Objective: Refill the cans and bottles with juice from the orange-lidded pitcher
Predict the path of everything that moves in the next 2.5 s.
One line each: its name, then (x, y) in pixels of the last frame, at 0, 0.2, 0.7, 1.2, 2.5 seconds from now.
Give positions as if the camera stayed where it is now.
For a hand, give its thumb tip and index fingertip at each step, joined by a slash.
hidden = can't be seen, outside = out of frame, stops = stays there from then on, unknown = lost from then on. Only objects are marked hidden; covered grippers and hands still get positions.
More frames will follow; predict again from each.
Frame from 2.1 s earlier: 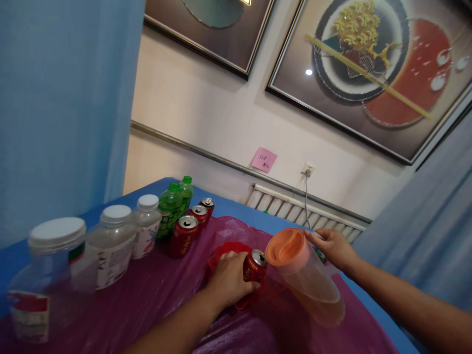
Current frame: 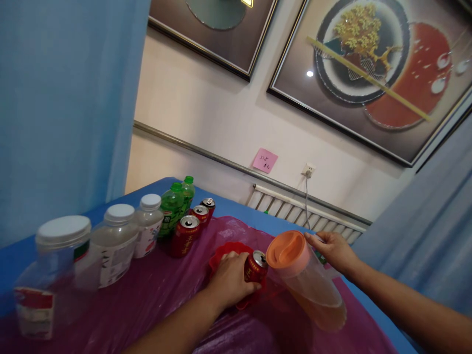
clear pitcher with orange lid: (307, 280) (306, 280) (306, 280) (306, 280) (293, 259)
red drink can: (256, 267) (256, 267) (256, 268) (256, 268) (250, 256)
left hand: (260, 289)/(252, 268) (260, 289)/(252, 267) (260, 290)/(252, 267) (260, 290)/(252, 267) (254, 268)/(249, 245)
right hand: (304, 233)/(323, 248) (304, 234)/(322, 248) (304, 234)/(323, 248) (304, 234)/(323, 249) (324, 243)/(322, 259)

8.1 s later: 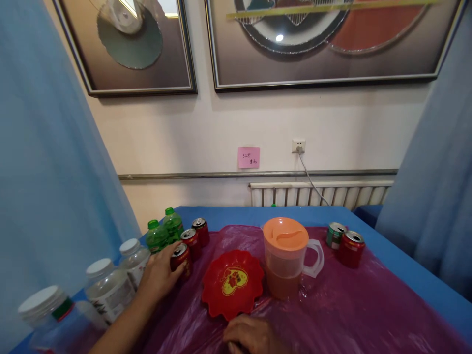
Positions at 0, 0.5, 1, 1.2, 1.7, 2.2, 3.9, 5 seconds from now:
clear pitcher with orange lid: (285, 259) (285, 259) (285, 259) (285, 259) (285, 259) (285, 259) hidden (275, 278)
red drink can: (181, 262) (208, 266) (250, 283) (246, 283) (237, 280) (231, 260) (229, 274) (227, 279)
left hand: (184, 260)/(183, 244) (212, 266)/(203, 241) (246, 294)/(239, 252) (238, 302)/(241, 258) (236, 298)/(240, 258) (233, 266)/(227, 246) (235, 291)/(235, 259) (237, 302)/(237, 267)
right hand: (227, 353)/(219, 349) (236, 324)/(245, 285) (239, 309)/(258, 270) (238, 314)/(259, 271) (242, 314)/(255, 274) (268, 314)/(260, 291) unknown

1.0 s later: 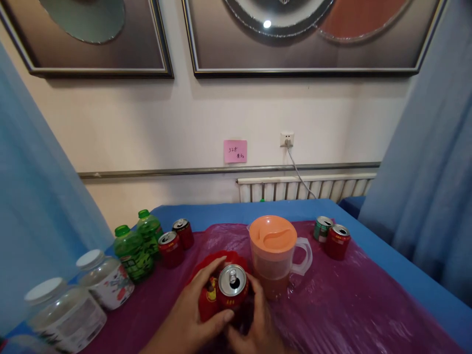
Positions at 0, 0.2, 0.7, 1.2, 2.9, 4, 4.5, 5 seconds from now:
clear pitcher with orange lid: (273, 257) (273, 257) (273, 257) (273, 257) hidden (262, 285) stops
red drink can: (234, 294) (230, 294) (220, 292) (214, 268) (212, 284) (210, 290) stops
left hand: (229, 308)/(222, 260) (221, 317)/(225, 265) (218, 313)/(223, 265) (216, 273)/(211, 250) (219, 301)/(219, 265) (222, 312)/(221, 274) stops
right hand: (223, 323)/(244, 276) (222, 328)/(244, 278) (227, 327)/(240, 281) (253, 328)/(245, 304) unknown

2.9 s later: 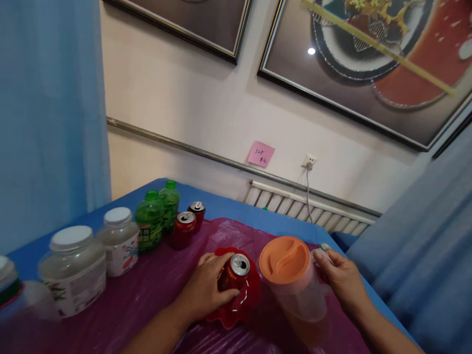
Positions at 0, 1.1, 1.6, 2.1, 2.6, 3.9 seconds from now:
left hand: (233, 293)/(237, 258) (236, 306)/(240, 267) stops

